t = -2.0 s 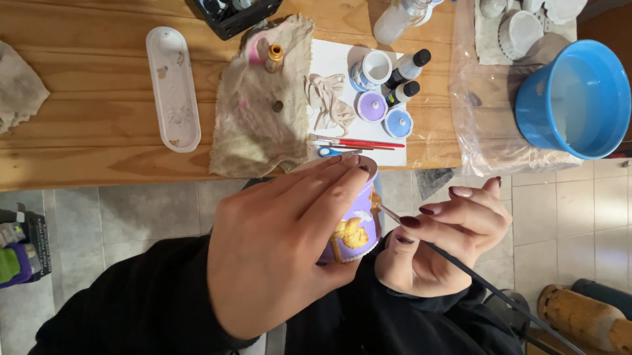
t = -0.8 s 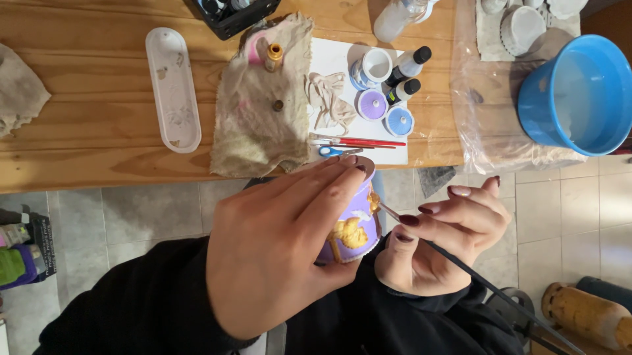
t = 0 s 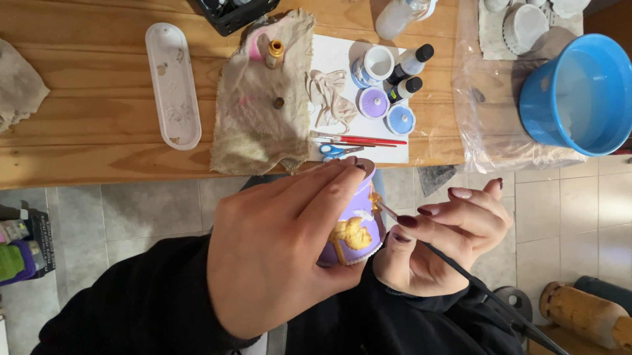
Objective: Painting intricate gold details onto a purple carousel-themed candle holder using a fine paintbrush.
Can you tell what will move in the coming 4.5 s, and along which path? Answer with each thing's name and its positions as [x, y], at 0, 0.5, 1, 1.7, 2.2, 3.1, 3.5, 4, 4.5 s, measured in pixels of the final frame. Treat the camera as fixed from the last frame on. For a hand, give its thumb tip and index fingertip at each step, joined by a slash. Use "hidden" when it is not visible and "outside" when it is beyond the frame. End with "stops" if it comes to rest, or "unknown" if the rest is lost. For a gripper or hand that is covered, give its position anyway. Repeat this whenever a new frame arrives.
purple carousel candle holder: [349, 213] [348, 213] [349, 212] [347, 197] [366, 218] [350, 222] [351, 221] stops
fine black-handled paintbrush: [470, 278] [470, 278] [470, 277] [508, 281] [551, 257] [512, 198] [510, 199] stops
left hand: [355, 249]/[362, 167] [354, 250]/[362, 166] [354, 249]/[364, 164] [348, 230]/[371, 163] [356, 253]/[363, 184] [333, 258]/[368, 194] [333, 256]/[363, 193] [333, 255]/[363, 188] [333, 252]/[366, 181]
right hand: [396, 223]/[403, 224] [396, 221]/[403, 225] [398, 220]/[405, 223] [441, 239]/[445, 230] [502, 250]/[501, 236] [413, 210]/[419, 203] [415, 210]/[418, 200] [414, 204]/[419, 195] [411, 203]/[418, 195]

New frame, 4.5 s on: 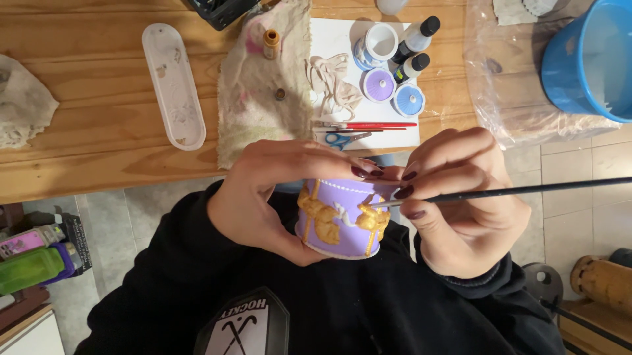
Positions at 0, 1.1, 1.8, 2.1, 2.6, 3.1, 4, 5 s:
purple carousel candle holder: [343, 215] [355, 181] [354, 185] [349, 186] [345, 186] [345, 186] [359, 238] [347, 250]
fine black-handled paintbrush: [509, 191] [483, 302] [473, 307] [461, 304] [461, 299] [459, 298] [568, 203] [518, 210]
left hand: [330, 251]/[357, 178] [372, 228]/[350, 212] [369, 234]/[355, 221] [368, 239]/[349, 229] [360, 235]/[342, 232] [364, 235]/[344, 231] [344, 284]/[329, 190] [335, 296]/[357, 211]
right hand: [404, 200]/[414, 189] [439, 284]/[465, 273] [436, 301]/[474, 290] [410, 287]/[460, 287] [413, 282]/[459, 278] [407, 277]/[456, 275] [517, 206]/[527, 204] [443, 217]/[454, 208]

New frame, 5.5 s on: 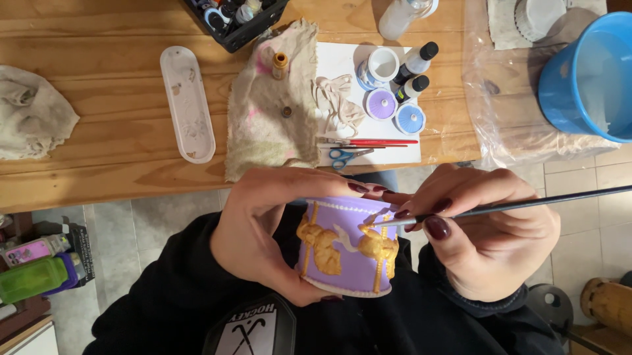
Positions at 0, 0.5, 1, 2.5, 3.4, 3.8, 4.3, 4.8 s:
purple carousel candle holder: [348, 246] [348, 246] [348, 246] [358, 204] [357, 205] [358, 205] [350, 211] [348, 182]
fine black-handled paintbrush: [504, 205] [503, 205] [503, 203] [477, 302] [476, 299] [476, 298] [529, 200] [428, 180]
left hand: [334, 293]/[359, 212] [335, 292]/[356, 213] [332, 294]/[362, 205] [363, 258]/[359, 227] [369, 260]/[361, 222] [368, 262]/[362, 223] [343, 263]/[336, 188] [347, 239]/[335, 155]
right hand: [437, 214]/[446, 213] [438, 215]/[448, 211] [439, 213]/[453, 200] [423, 273]/[491, 282] [424, 273]/[486, 277] [421, 272]/[483, 273] [509, 210]/[522, 183] [380, 224]/[405, 114]

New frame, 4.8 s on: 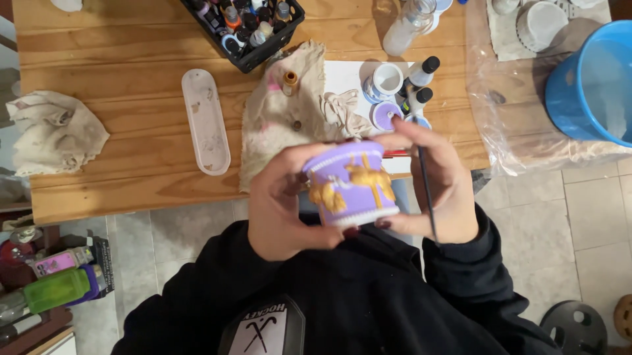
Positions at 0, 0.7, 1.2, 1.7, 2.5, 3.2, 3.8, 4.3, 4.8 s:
purple carousel candle holder: [351, 185] [340, 148] [391, 173] [333, 159] [277, 185] [284, 174] [351, 171] [384, 215] [382, 217]
fine black-handled paintbrush: [426, 182] [357, 176] [469, 151] [471, 131] [326, 128] [351, 118] [479, 258] [484, 324] [480, 324]
left hand: [351, 239]/[338, 161] [285, 122]/[345, 135] [356, 215]/[284, 89] [335, 184]/[320, 140] [286, 199]/[263, 168] [292, 192]/[274, 152] [366, 192]/[372, 193] [395, 244]/[414, 251] [395, 251]/[415, 257]
right hand: [381, 225]/[403, 122] [336, 198]/[346, 169] [403, 199]/[454, 145] [445, 124]/[452, 106] [315, 134]/[313, 132] [335, 124]/[332, 119] [461, 249]/[483, 242] [437, 278]/[465, 295] [435, 285]/[460, 299]

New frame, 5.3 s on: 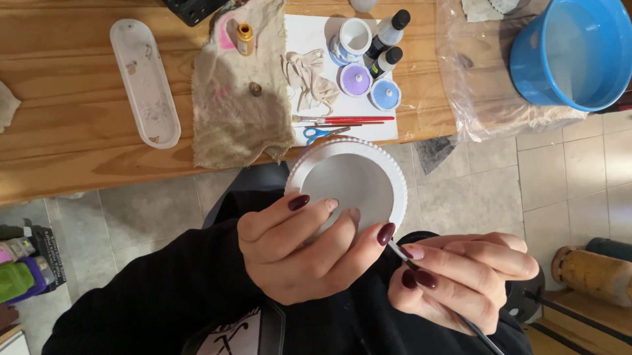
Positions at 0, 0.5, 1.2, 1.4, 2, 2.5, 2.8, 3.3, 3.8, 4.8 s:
fine black-handled paintbrush: [447, 303] [444, 302] [455, 295] [460, 292] [466, 284] [467, 282] [464, 283] [463, 282] [462, 284] [455, 280]
left hand: [362, 229]/[381, 234] [363, 225]/[381, 234] [369, 225]/[380, 234] [369, 224]/[381, 235] [367, 225]/[376, 234] [369, 222]/[376, 232] [366, 220]/[376, 231] [364, 217]/[375, 228] [364, 221]/[375, 229] [359, 229]/[330, 172]
right hand: [404, 271]/[429, 278] [399, 259]/[422, 272] [406, 252]/[434, 268] [416, 254]/[441, 267] [419, 251]/[444, 261] [422, 243]/[446, 258] [423, 237]/[445, 257] [420, 238]/[443, 254] [409, 236]/[435, 253] [402, 238]/[422, 247]

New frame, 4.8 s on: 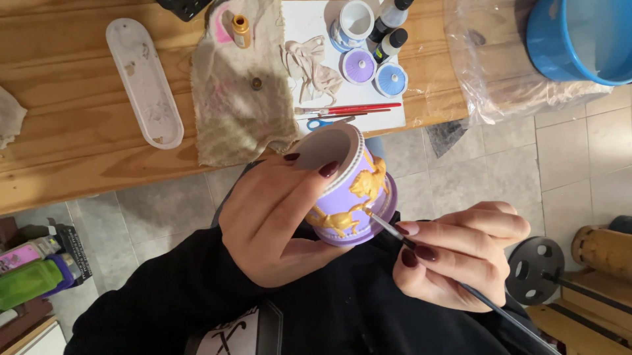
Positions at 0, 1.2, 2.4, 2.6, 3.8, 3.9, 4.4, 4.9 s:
purple carousel candle holder: [342, 184] [328, 196] [326, 195] [329, 195] [327, 194] [326, 194] [317, 192] [308, 184]
fine black-handled paintbrush: [460, 282] [467, 239] [459, 238] [466, 244] [456, 254] [455, 253] [452, 261] [437, 263]
left hand: [357, 230]/[319, 173] [340, 227]/[319, 155] [341, 228]/[319, 151] [341, 227]/[319, 151] [339, 226]/[317, 153] [341, 223]/[316, 151] [336, 221]/[312, 149] [325, 207]/[313, 149]
right hand: [403, 236]/[424, 248] [398, 208]/[410, 203] [395, 205]/[404, 204] [395, 203]/[404, 205] [391, 206]/[403, 213] [386, 206]/[395, 212] [400, 209]/[406, 217] [383, 217]/[401, 212]

